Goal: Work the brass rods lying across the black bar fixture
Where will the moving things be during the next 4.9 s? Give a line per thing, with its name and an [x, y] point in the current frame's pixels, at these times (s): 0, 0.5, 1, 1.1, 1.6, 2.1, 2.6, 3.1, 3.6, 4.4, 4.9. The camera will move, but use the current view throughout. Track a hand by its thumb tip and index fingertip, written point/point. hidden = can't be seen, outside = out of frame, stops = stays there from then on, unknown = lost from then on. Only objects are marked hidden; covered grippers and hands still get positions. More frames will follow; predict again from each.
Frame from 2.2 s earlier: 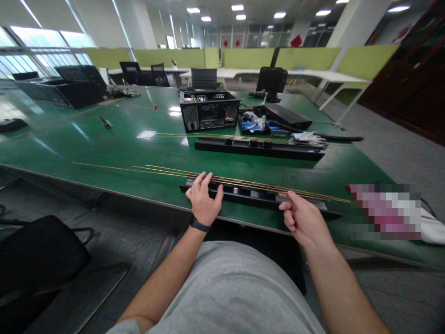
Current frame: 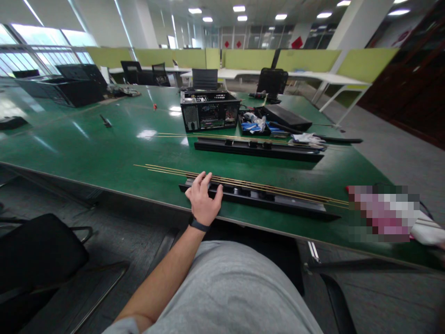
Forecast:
long thin brass rod: hidden [256, 189] [235, 186] stops

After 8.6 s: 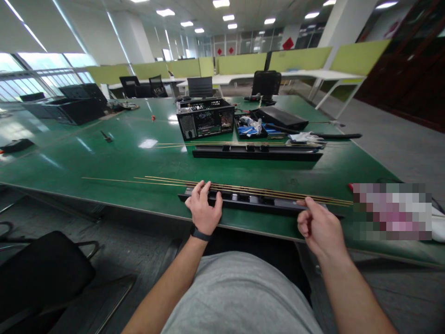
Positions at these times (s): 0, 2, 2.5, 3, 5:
long thin brass rod: [234, 193] hidden hidden [286, 198] hidden

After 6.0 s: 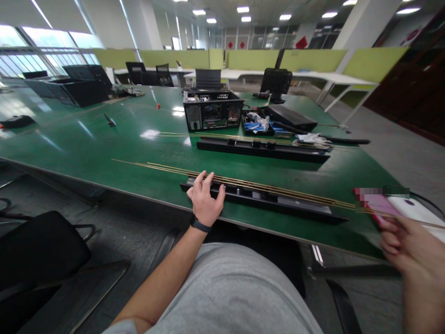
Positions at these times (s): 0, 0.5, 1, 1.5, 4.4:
long thin brass rod: [289, 197] [238, 187] [231, 186] [223, 185] hidden
right hand: [373, 212]/[377, 214] [308, 193]/[304, 201] unknown

